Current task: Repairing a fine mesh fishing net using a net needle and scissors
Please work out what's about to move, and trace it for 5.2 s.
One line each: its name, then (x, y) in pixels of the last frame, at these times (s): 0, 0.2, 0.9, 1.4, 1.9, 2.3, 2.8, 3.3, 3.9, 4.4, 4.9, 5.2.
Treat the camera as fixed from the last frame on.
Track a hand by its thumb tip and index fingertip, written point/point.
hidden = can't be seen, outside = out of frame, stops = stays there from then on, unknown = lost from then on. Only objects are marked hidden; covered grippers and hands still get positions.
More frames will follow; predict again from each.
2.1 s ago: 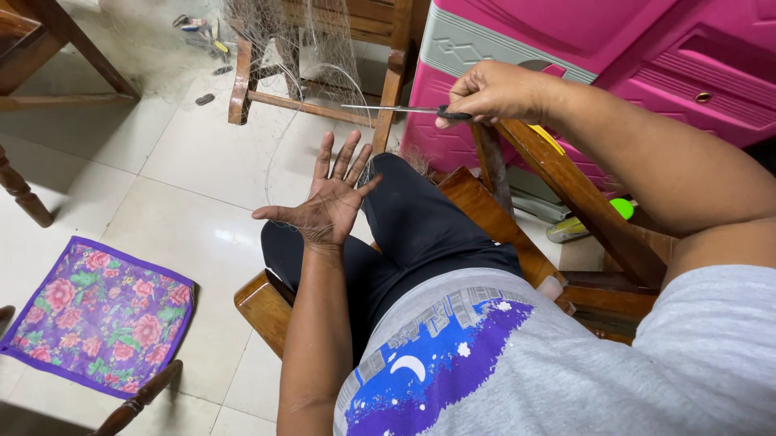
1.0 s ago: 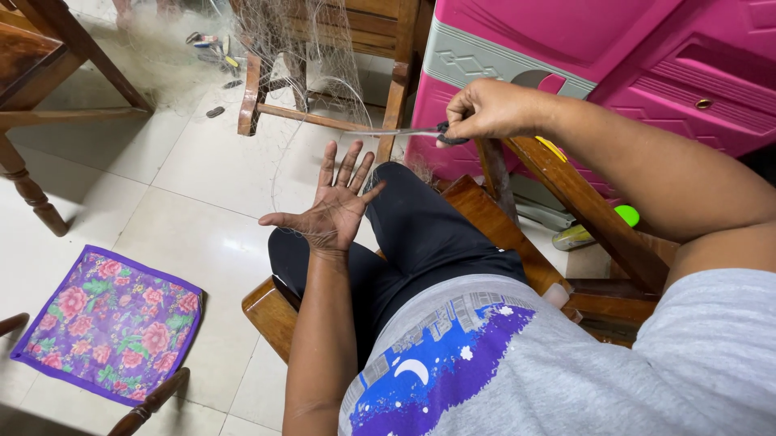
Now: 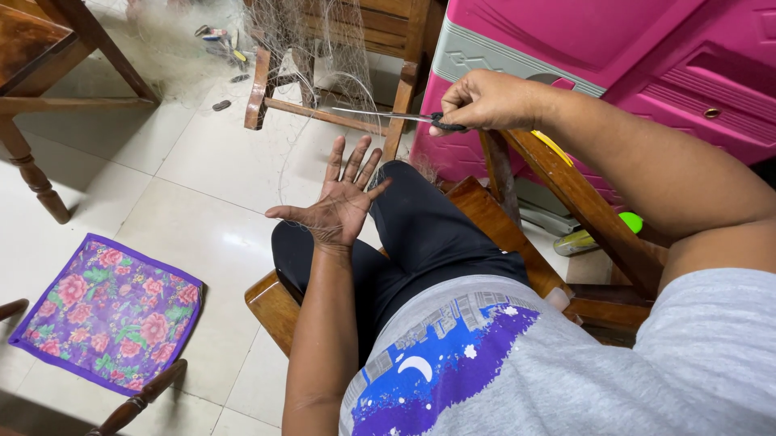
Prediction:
black-handled scissors: (410, 116) (411, 119) (398, 117) (395, 116) (411, 125) (403, 126) (411, 136) (410, 146) (349, 115) (327, 139) (215, 226) (222, 220)
fine mesh fishing net: (326, 220) (326, 220) (324, 220) (324, 219) (324, 218) (325, 218) (325, 218) (325, 217) (329, 191) (289, 232) (206, 290) (208, 310)
left hand: (269, 215)/(343, 135) (268, 215)/(341, 135) (269, 218)/(340, 135) (268, 217)/(340, 134) (269, 215)/(340, 134) (269, 215)/(341, 135) (268, 219)/(339, 134) (266, 218)/(341, 133) (302, 243)/(330, 145) (281, 238)/(275, 220) (194, 257)/(170, 285) (178, 279)/(158, 285)
right hand: (435, 129)/(473, 118) (434, 133)/(473, 119) (418, 133)/(461, 114) (415, 135)/(457, 116) (432, 136)/(465, 127) (427, 133)/(455, 133) (425, 152)/(442, 154) (427, 163)/(438, 163) (342, 150)/(358, 134) (327, 164)/(347, 142) (245, 242)/(256, 212) (241, 242)/(253, 216)

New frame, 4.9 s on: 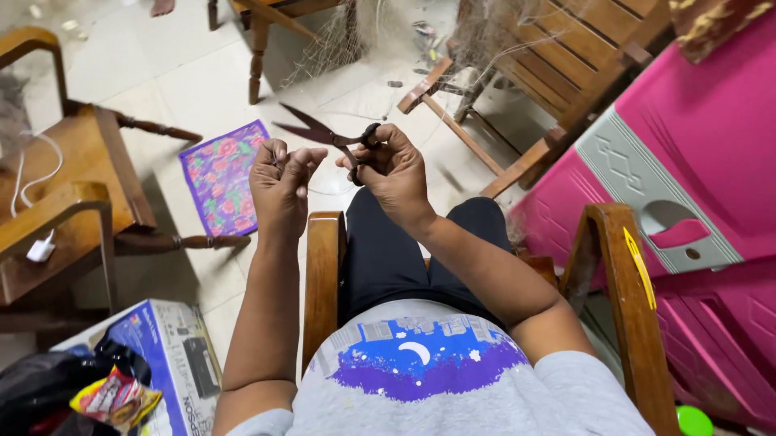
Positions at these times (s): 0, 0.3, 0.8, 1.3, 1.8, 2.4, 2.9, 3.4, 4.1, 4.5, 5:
black-handled scissors: (332, 138) (338, 136) (367, 143) (375, 150) (370, 163) (385, 172) (393, 185) (390, 194) (394, 194) stops
fine mesh fishing net: (298, 176) (291, 191) (300, 187) (300, 189) (308, 174) stops
left hand: (306, 150)/(282, 158) (289, 160)/(275, 157) (301, 159)/(301, 162) (285, 161)/(295, 169) (321, 158)/(284, 175) (331, 166)/(282, 173) (332, 159)/(280, 171) (333, 162)/(284, 176) (336, 165)/(286, 178) (335, 167)/(287, 180) (333, 168)/(280, 175)
right hand: (342, 162)/(363, 146) (339, 158)/(359, 147) (357, 163)/(378, 153) (362, 170)/(382, 159) (355, 186)/(375, 174) (377, 190)/(398, 177) (412, 212)/(426, 206) (413, 217)/(428, 215) (420, 216)/(432, 212) (422, 217)/(434, 212) (420, 223)/(432, 219)

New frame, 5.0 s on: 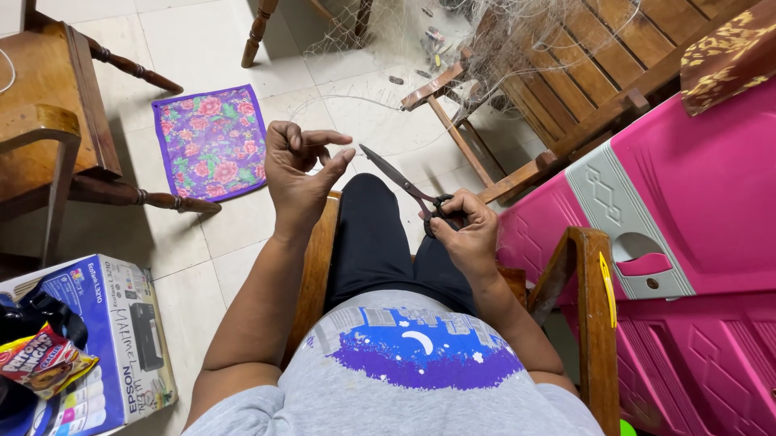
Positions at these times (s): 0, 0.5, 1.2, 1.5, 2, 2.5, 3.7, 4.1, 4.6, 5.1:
black-handled scissors: (410, 189) (408, 191) (408, 203) (410, 202) (398, 222) (387, 226) (387, 222) (395, 206) (394, 182) (382, 177)
fine mesh fishing net: (333, 148) (334, 150) (326, 164) (332, 170) (342, 182) (347, 180) (340, 177) (331, 173) (323, 172) (322, 167)
left hand: (358, 146)/(302, 143) (357, 146)/(301, 144) (320, 143)/(302, 144) (333, 153)/(311, 148) (333, 157)/(313, 148) (337, 159)/(320, 151) (334, 164)/(317, 153) (331, 166)/(305, 150) (311, 156)/(300, 140) (312, 154)/(299, 137)
right hand: (425, 220)/(439, 218) (424, 220)/(436, 218) (413, 237)/(425, 233) (422, 241)/(416, 243) (417, 265)/(409, 271) (396, 262)/(399, 274) (391, 255)/(404, 273) (399, 245)/(413, 254) (408, 219)/(422, 216) (404, 213)/(417, 202)

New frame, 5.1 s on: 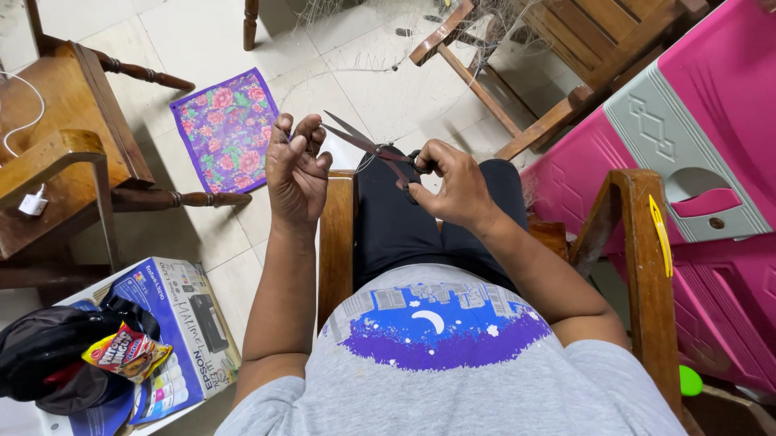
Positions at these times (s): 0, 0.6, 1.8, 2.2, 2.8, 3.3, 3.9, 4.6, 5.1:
black-handled scissors: (380, 151) (404, 126) (353, 116) (356, 134) (361, 148) (389, 141) (387, 142) (418, 143) (409, 152)
fine mesh fishing net: (315, 151) (336, 153) (344, 142) (335, 149) (318, 155) (306, 145) (306, 146) (290, 147) (324, 167)
left hand: (302, 139)/(286, 124) (349, 150)/(312, 140) (348, 150)/(307, 138) (336, 143)/(294, 134) (335, 152)/(284, 135) (333, 138)/(275, 131) (331, 138)/(278, 130) (283, 130)/(269, 119) (301, 138)/(297, 111)
right hand: (408, 186)/(421, 172) (381, 143)/(406, 116) (355, 124)/(382, 104) (349, 148)/(378, 129) (393, 169)/(403, 146) (432, 171)/(438, 153) (426, 167)/(435, 154) (432, 172)/(446, 160) (393, 195)/(391, 184)

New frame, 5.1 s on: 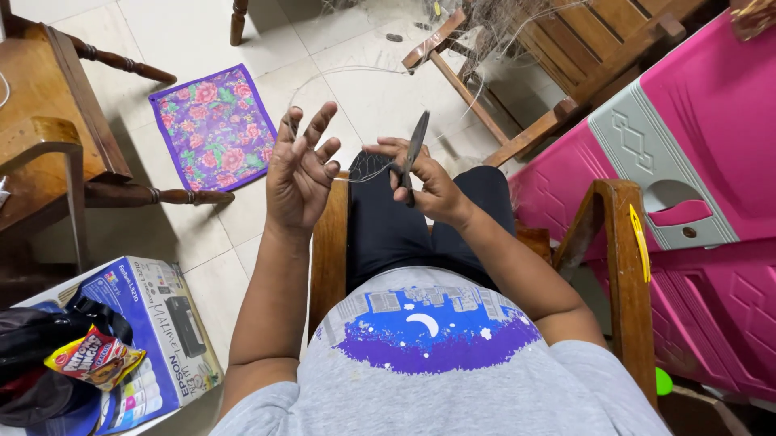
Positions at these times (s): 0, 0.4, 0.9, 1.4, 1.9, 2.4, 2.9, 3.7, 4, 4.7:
black-handled scissors: (410, 157) (418, 194) (388, 184) (375, 204) (405, 212) (416, 214) (412, 207) (402, 176) (399, 176) (391, 171)
fine mesh fishing net: (323, 170) (323, 166) (299, 166) (298, 167) (364, 176) (373, 181) (367, 180) (339, 175) stops
left hand: (300, 139)/(298, 112) (303, 139)/(299, 113) (270, 133)/(281, 130) (282, 146)/(268, 148) (280, 148)/(351, 107) (282, 147)/(358, 112) (274, 152)/(356, 111) (245, 159)/(331, 110) stops
right hand: (393, 200)/(390, 188) (406, 223)/(409, 208) (417, 210)/(423, 202) (381, 219)/(402, 200) (423, 225)/(435, 212) (434, 229)/(449, 217) (435, 227)/(450, 215) (416, 211)/(444, 221) (412, 213)/(445, 222) (406, 211)/(433, 219)

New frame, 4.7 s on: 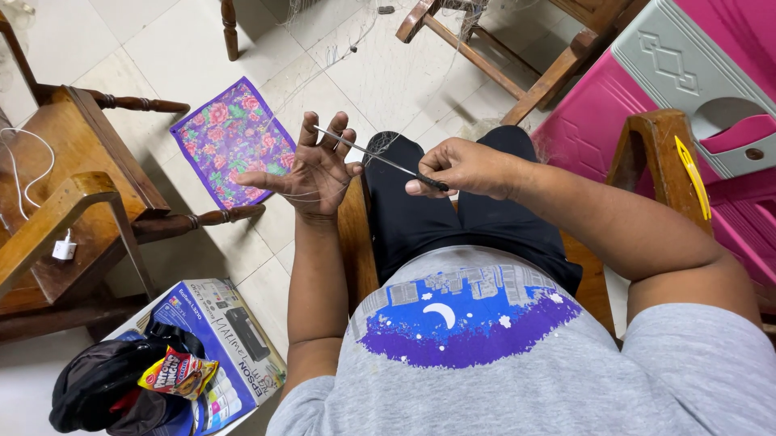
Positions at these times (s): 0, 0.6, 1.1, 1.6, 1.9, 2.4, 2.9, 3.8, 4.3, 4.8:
black-handled scissors: (382, 159) (402, 152) (405, 144) (402, 143) (403, 143) (400, 144) (401, 143) (421, 138) (411, 136) (408, 133)
left hand: (240, 182)/(309, 112) (234, 187)/(297, 109) (237, 184)/(304, 141) (234, 187)/(308, 121) (234, 188)/(308, 116) (240, 198)/(324, 116) (242, 200)/(329, 116) (232, 196)/(310, 109) stops
right hand: (405, 196)/(435, 198) (436, 181)/(452, 186) (456, 174)/(463, 168) (451, 178)/(462, 171) (455, 175)/(465, 165) (447, 172)/(462, 160) (450, 163)/(462, 154) (478, 163)/(482, 155) (464, 157)/(474, 147) (462, 153)/(470, 145)

